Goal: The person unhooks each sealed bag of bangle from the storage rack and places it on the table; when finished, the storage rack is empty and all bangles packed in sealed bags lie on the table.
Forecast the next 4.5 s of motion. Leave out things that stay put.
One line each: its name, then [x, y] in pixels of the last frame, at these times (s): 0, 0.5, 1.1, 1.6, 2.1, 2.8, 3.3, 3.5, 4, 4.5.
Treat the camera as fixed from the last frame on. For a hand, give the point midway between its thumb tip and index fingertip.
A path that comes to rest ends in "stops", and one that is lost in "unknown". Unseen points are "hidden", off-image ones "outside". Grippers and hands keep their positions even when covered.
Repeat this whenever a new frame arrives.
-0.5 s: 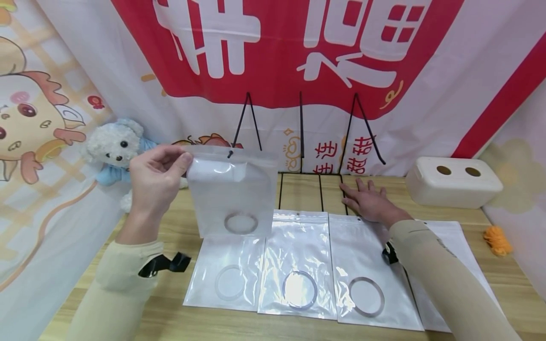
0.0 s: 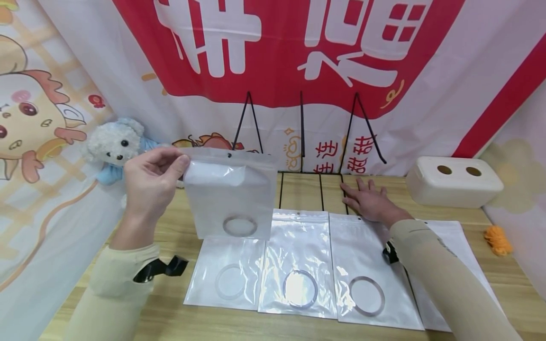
sealed plastic bag with brown bangle: [231, 195] [226, 202] [179, 222] [147, 241] [141, 246] [163, 250] [166, 254] [167, 254] stops
left hand: [185, 156] [175, 164] [122, 181] [92, 197] [97, 202] [139, 204] [146, 210] stops

